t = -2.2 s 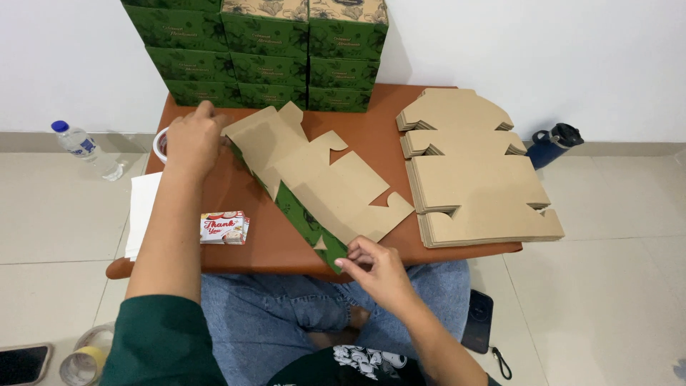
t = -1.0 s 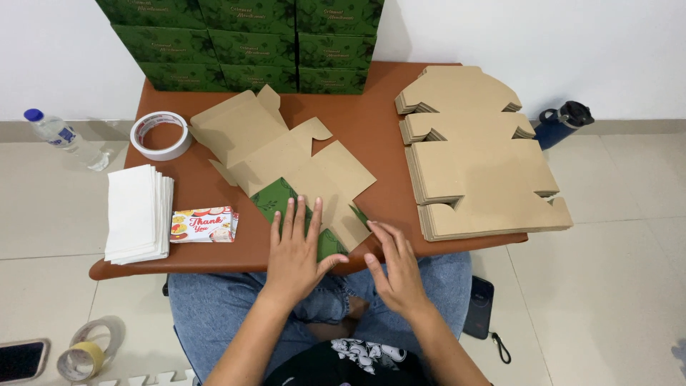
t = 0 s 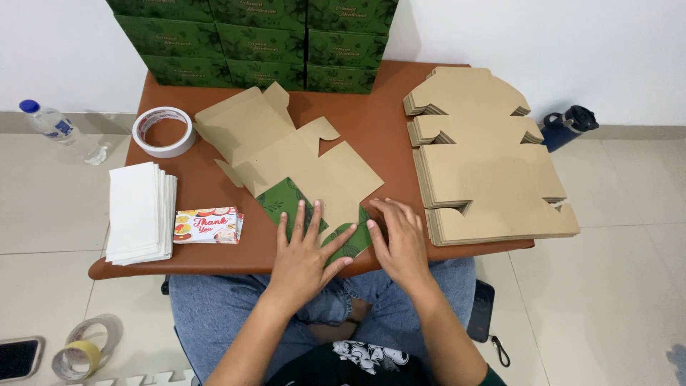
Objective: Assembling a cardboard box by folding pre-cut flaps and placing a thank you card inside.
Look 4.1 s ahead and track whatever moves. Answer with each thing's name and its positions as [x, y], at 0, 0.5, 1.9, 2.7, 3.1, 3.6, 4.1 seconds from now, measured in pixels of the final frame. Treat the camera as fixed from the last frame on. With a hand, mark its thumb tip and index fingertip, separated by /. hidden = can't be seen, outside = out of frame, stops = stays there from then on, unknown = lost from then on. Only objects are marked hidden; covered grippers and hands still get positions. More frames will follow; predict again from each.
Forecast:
green and brown cardboard box: [294, 174] [292, 174] [284, 172] [281, 179] [277, 178] [281, 175] [321, 183]
left hand: [353, 261]/[357, 228] [352, 260]/[356, 227] [350, 261]/[354, 229] [347, 275]/[352, 229] [345, 276]/[351, 229] [306, 261]/[330, 228] [403, 261]/[388, 208]
right hand: [371, 223]/[371, 204] [364, 217]/[370, 191] [314, 181]/[307, 162] [308, 173]/[299, 147] [286, 165]/[283, 140] [351, 188]/[343, 156] [445, 228]/[445, 200]

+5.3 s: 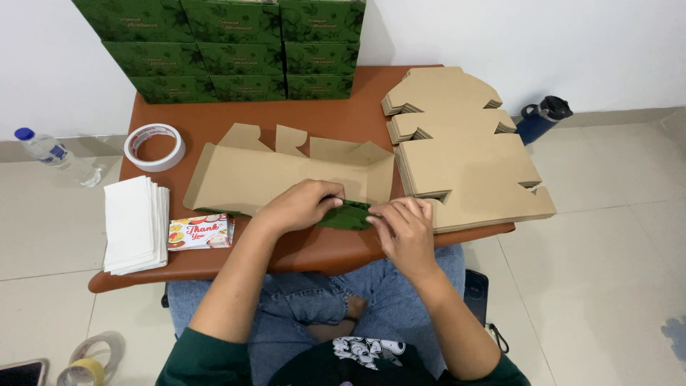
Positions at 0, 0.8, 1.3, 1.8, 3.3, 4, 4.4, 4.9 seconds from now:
green and brown cardboard box: [295, 180] [299, 179] [300, 178] [301, 178] [308, 187] [301, 189] [300, 185] [300, 181]
left hand: [336, 201]/[346, 201] [340, 208]/[345, 215] [339, 209]/[347, 214] [348, 216]/[354, 221] [234, 212]/[265, 198] [321, 280]/[326, 282] [312, 255]/[312, 252] [306, 243]/[308, 243]
right hand: [370, 215]/[369, 213] [370, 217]/[371, 220] [368, 218]/[370, 222] [363, 221]/[362, 224] [360, 260]/[357, 259] [349, 229]/[337, 232] [331, 225]/[328, 222] [332, 223]/[327, 222]

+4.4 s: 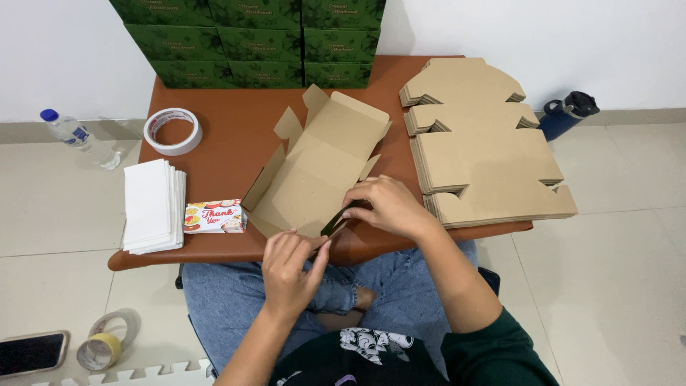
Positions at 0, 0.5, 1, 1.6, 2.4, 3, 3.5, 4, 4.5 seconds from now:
green and brown cardboard box: [316, 172] [317, 168] [320, 162] [317, 160] [318, 162] [320, 151] [324, 154] [325, 163] [322, 164]
left hand: [327, 243]/[326, 240] [321, 231]/[323, 230] [325, 224]/[325, 226] [317, 215]/[317, 208] [317, 213]/[318, 209] [318, 215]/[321, 209] [344, 216]/[340, 199] [343, 227]/[331, 229] [305, 217]/[323, 201]
right hand: [346, 214]/[342, 210] [347, 212]/[341, 210] [353, 204]/[341, 208] [396, 178]/[389, 159] [353, 185]/[352, 183] [346, 195]/[338, 201] [369, 194]/[352, 196] [373, 205]/[356, 189] [379, 211]/[368, 198]

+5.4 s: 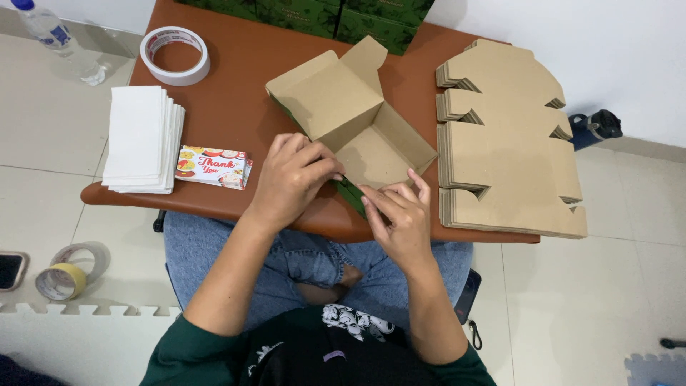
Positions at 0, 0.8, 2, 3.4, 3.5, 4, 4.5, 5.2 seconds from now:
left hand: [344, 171]/[336, 172] [363, 200]/[362, 179] [300, 184]/[324, 179] [210, 185]/[203, 145] [212, 184]/[200, 145] [202, 164]/[203, 149] [201, 176]/[200, 152] [204, 186]/[193, 171]
right hand: [365, 197]/[359, 188] [405, 192]/[392, 169] [388, 205]/[389, 196] [216, 185]/[224, 144] [216, 183]/[224, 145] [225, 170]/[222, 144] [228, 171]/[221, 172] [229, 178]/[230, 181]

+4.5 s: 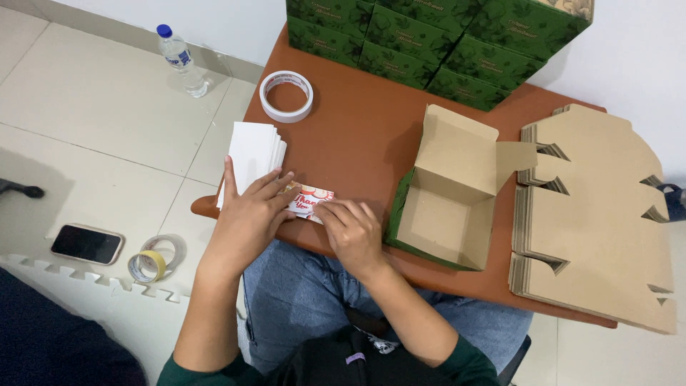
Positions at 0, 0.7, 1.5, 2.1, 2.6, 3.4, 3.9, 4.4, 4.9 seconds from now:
green and brown cardboard box: [447, 193] [447, 193] [447, 193] [447, 193] [447, 193] [447, 193] [444, 182] [453, 188] [452, 221]
thank you card: [308, 203] [305, 212] [355, 249] [462, 232] [434, 219] [450, 224] stops
left hand: [297, 214]/[299, 191] [300, 225]/[293, 210] [333, 238]/[333, 206] [448, 216]/[448, 194] [415, 218]/[417, 213] [421, 145]/[420, 121] [424, 93]/[429, 93] [443, 134]/[452, 97] [437, 210]/[457, 165]
right hand: [320, 213]/[314, 212] [320, 219]/[322, 222] [367, 267]/[378, 256] [467, 253]/[476, 230] [439, 237]/[441, 212] [552, 176]/[549, 178] [570, 139]/[520, 129] [543, 172]/[549, 150] [517, 223]/[533, 211]

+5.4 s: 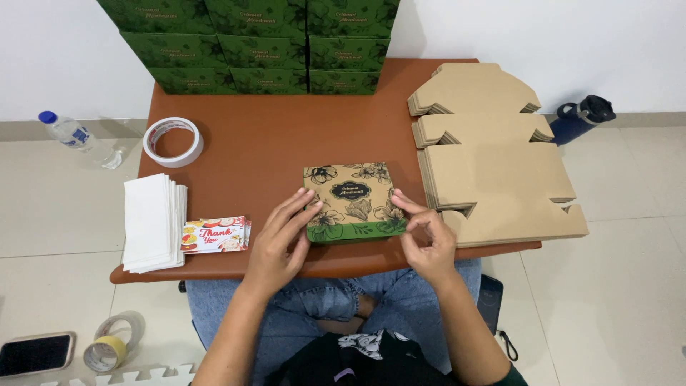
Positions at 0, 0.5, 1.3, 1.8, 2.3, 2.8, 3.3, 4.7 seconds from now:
green and brown cardboard box: [352, 202] [351, 200] [349, 201] [349, 202] [346, 191] [300, 26] outside outside
left hand: [306, 228]/[322, 204] [320, 232]/[322, 203] [322, 234]/[329, 217] [321, 235]/[328, 222] [313, 236]/[297, 198] [245, 61]/[219, 3] outside [348, 222]/[344, 190]
right hand: [400, 225]/[406, 234] [392, 226]/[399, 211] [392, 232]/[386, 218] [389, 233]/[384, 221] [388, 231]/[386, 210] [347, 74]/[346, 23] outside [352, 231]/[352, 197]

